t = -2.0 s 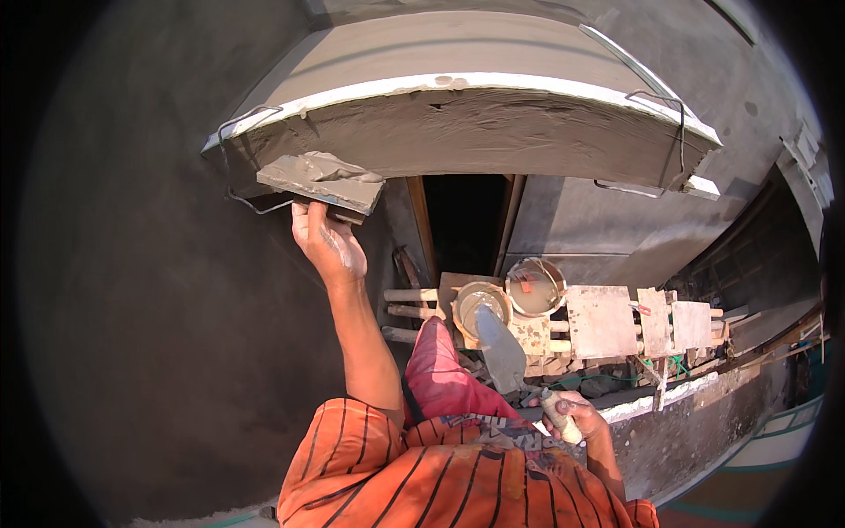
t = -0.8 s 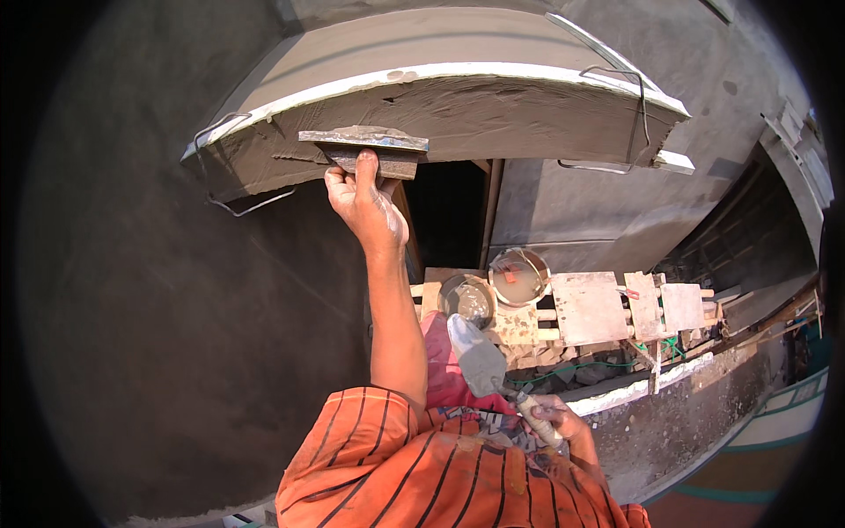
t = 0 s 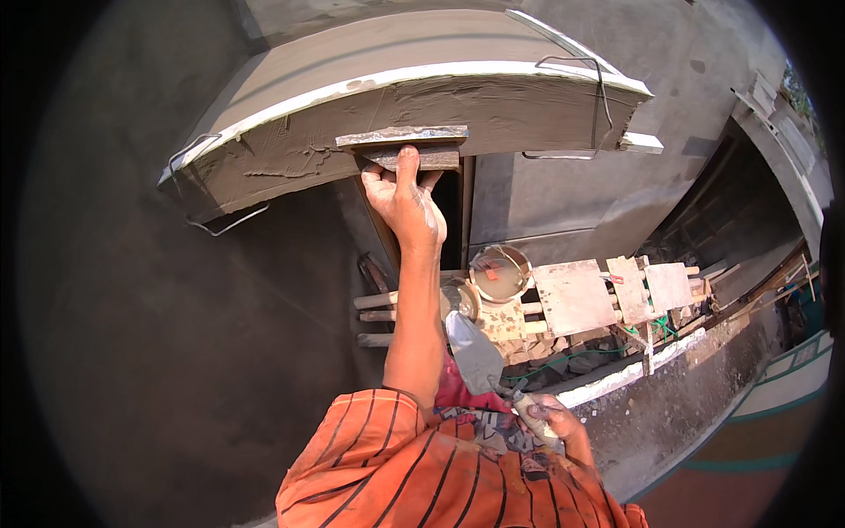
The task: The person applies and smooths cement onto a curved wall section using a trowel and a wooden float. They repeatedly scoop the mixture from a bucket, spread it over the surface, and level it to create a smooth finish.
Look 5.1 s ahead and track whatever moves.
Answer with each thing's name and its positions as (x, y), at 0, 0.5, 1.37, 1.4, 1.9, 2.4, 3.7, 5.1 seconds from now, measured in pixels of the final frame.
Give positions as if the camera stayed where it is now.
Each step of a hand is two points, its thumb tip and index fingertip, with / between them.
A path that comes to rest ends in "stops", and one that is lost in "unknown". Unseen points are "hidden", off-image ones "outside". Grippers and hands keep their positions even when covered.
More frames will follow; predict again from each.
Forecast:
rectangular wooden float: (403, 141) (356, 123) (441, 109) (458, 107) (497, 121) (481, 49) (566, 112) (493, 102)
steel trowel with wooden handle: (491, 375) (489, 375) (492, 374) (493, 374) (509, 379) (508, 384) (532, 386) (497, 373)
left hand: (408, 148)/(387, 143) (345, 141)/(332, 113) (455, 126)/(420, 109) (472, 124)/(436, 106) (495, 133)/(473, 100) (504, 63)/(461, 57) (573, 125)/(543, 105) (504, 127)/(472, 97)
right hand: (531, 410)/(510, 408) (529, 410)/(510, 409) (528, 409)/(507, 405) (530, 410)/(509, 406) (542, 413)/(525, 411) (535, 412)/(522, 410) (552, 418)/(531, 412) (526, 400)/(508, 395)

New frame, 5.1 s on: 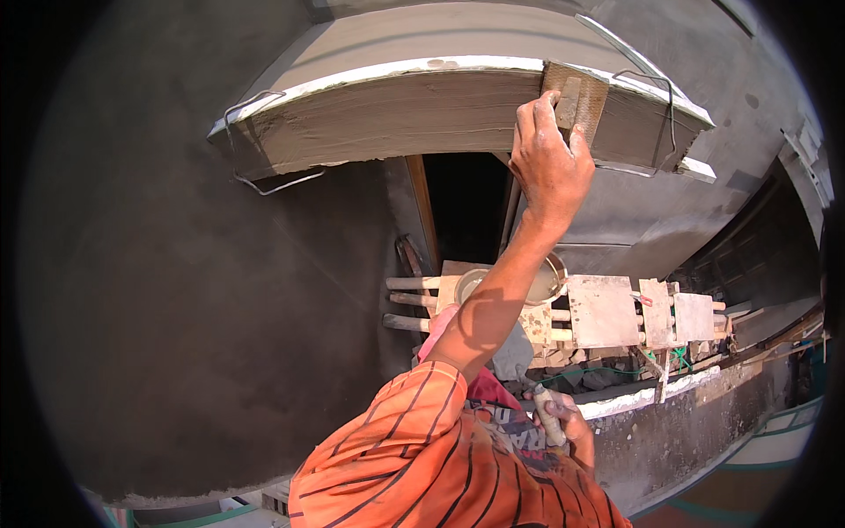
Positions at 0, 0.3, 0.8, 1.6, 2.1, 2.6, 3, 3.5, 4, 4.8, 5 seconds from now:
rectangular wooden float: (570, 106) (663, 145) (561, 110) (382, 219) (280, 216) (356, 244) (387, 225) (394, 263) (422, 282) (238, 165) (247, 152)
steel trowel with wooden handle: (524, 374) (540, 384) (537, 378) (533, 351) (492, 351) (490, 352) (495, 353) (506, 314) (500, 335) (482, 348) (482, 346)
bent metal rod clamp: (231, 145) (231, 145) (231, 145) (231, 145) (238, 147) (299, 145) (340, 117) stops
left hand: (577, 132)/(550, 96) (654, 157)/(637, 121) (570, 131)/(546, 103) (355, 234)/(362, 193) (269, 230)/(263, 197) (341, 262)/(332, 204) (374, 246)/(364, 199) (377, 278)/(388, 253) (409, 294)/(419, 275) (232, 170)/(218, 158) (247, 160)/(225, 154)
right hand: (548, 405)/(530, 397) (557, 418)/(539, 409) (559, 416)/(540, 407) (563, 387)/(540, 382) (533, 379)/(511, 380) (530, 380)/(510, 379) (533, 384)/(513, 382) (526, 382)/(510, 361) (554, 377)/(519, 370) (522, 378)/(501, 374) (521, 376)/(501, 372)

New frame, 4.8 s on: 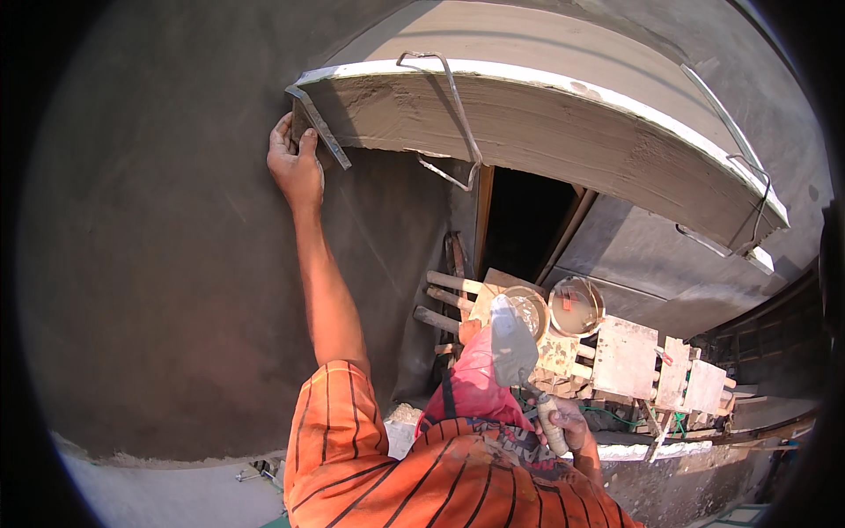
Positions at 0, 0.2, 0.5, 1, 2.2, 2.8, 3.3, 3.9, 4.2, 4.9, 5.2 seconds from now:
rectangular wooden float: (316, 127) (329, 115) (403, 127) (321, 124) (408, 120) (316, 120) (352, 193) (323, 120) (417, 132) (331, 123) (334, 126)
left hand: (308, 130)/(294, 113) (327, 123)/(303, 111) (386, 132)/(368, 111) (315, 128)/(302, 112) (388, 126)/(372, 104) (316, 126)/(293, 110) (350, 196)/(331, 178) (320, 123)/(305, 106) (408, 137)/(392, 109) (335, 130)/(314, 113) (333, 132)/(309, 114)
right hand: (553, 414)/(532, 404) (553, 412)/(531, 402) (551, 414)/(531, 404) (545, 416)/(526, 409) (540, 413)/(522, 407) stops

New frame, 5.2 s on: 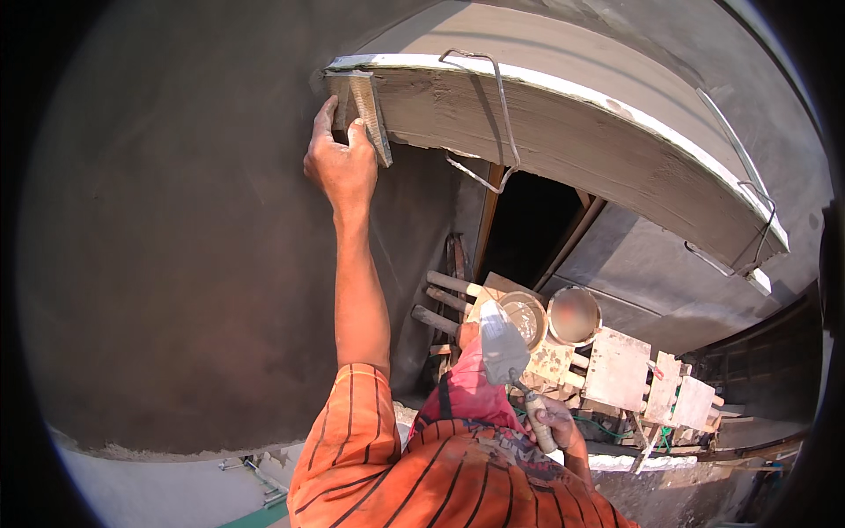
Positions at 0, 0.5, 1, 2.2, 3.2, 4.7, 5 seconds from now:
rectangular wooden float: (362, 115) (354, 126) (365, 170) (422, 130) (410, 106) (585, 171) (517, 133)
steel trowel with wooden handle: (512, 374) (511, 371) (516, 374) (518, 388) (497, 339) (526, 381) (518, 375)
bent metal rod clamp: (506, 114) (506, 114) (506, 114) (465, 123) (345, 98) stops
left hand: (361, 121)/(337, 100) (350, 131)/(330, 106) (360, 174)/(342, 148) (413, 131)/(394, 100) (410, 110)/(381, 77) (572, 175)/(560, 131) (514, 140)/(497, 103)
right hand: (539, 412)/(525, 405) (536, 409)/(522, 404) (542, 413)/(526, 406) (539, 427)/(525, 418) (506, 384)/(502, 368) (526, 419)/(519, 412) (522, 415)/(516, 405)

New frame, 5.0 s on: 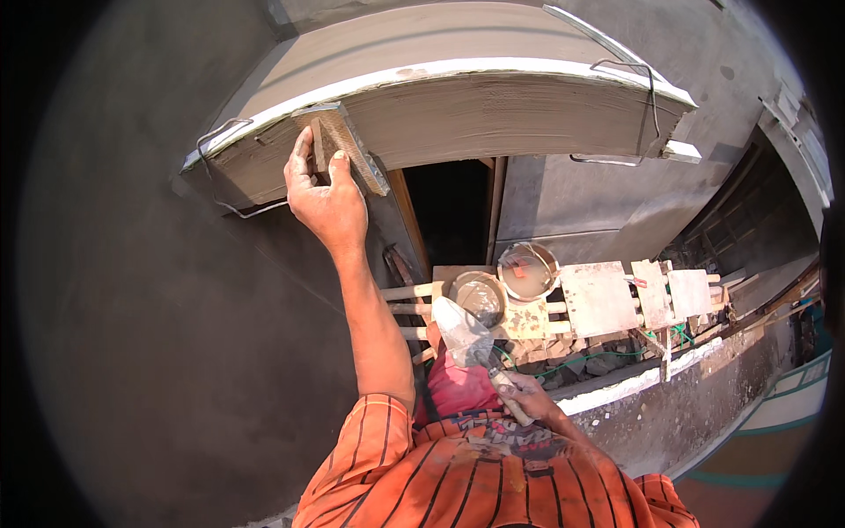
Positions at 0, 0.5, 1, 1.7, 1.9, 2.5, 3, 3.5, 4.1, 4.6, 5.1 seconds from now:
rectangular wooden float: (341, 147) (575, 237) (494, 283) (461, 306) (447, 304) (445, 303) (456, 309) (465, 306) (517, 367) (511, 381) (545, 367)
steel trowel with wooden handle: (478, 354) (559, 356) (525, 327) (483, 315) (488, 306) (480, 311) (479, 315) (486, 313) stops
left hand: (341, 154)/(312, 130) (566, 226)/(565, 198) (477, 279)/(488, 275) (449, 298)/(460, 300) (439, 296)/(448, 298) (437, 291)/(441, 289) (447, 297)/(455, 298) (459, 305)/(459, 302) (417, 343)/(430, 332) (418, 369)/(436, 353) (408, 372)/(399, 377)
right hand: (500, 388)/(492, 382) (550, 399)/(550, 386) (534, 381)/(544, 350) (490, 342)/(495, 331) (485, 337)/(491, 324) (480, 346)/(490, 330) (484, 346)/(489, 329) (495, 334)/(496, 329) (533, 373)/(520, 365) (530, 386)/(517, 380) (564, 379)/(552, 366)

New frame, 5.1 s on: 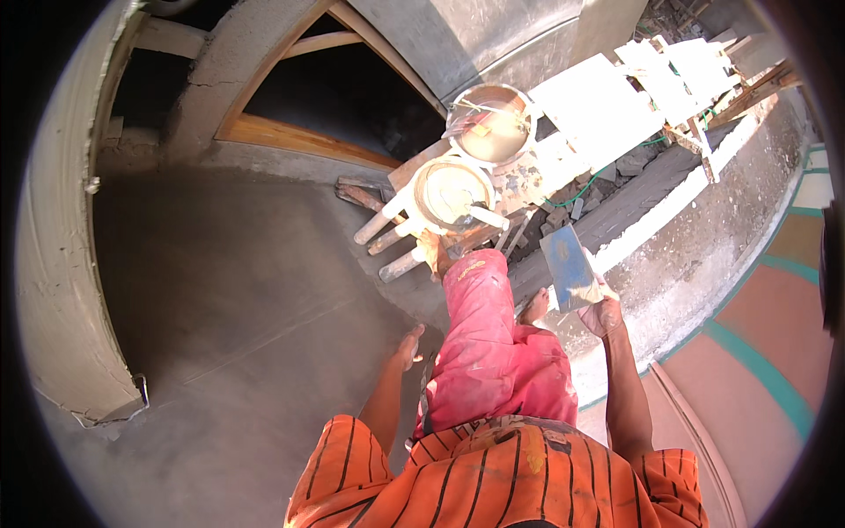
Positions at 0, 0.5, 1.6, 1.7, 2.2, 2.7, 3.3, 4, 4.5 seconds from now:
rectangular wooden float: (570, 268) (642, 208) (598, 455) (591, 445) (684, 374) (769, 275) (781, 219) (742, 97) outside
left hand: (422, 324)/(421, 325) (418, 362)/(439, 366) unknown
right hand: (601, 283)/(580, 258) (664, 255)/(635, 202) (611, 446)/(604, 445) (599, 443)/(592, 440) (684, 387)/(682, 376) (770, 292)/(767, 274) (789, 235)/(778, 217) (756, 108)/(738, 90) outside

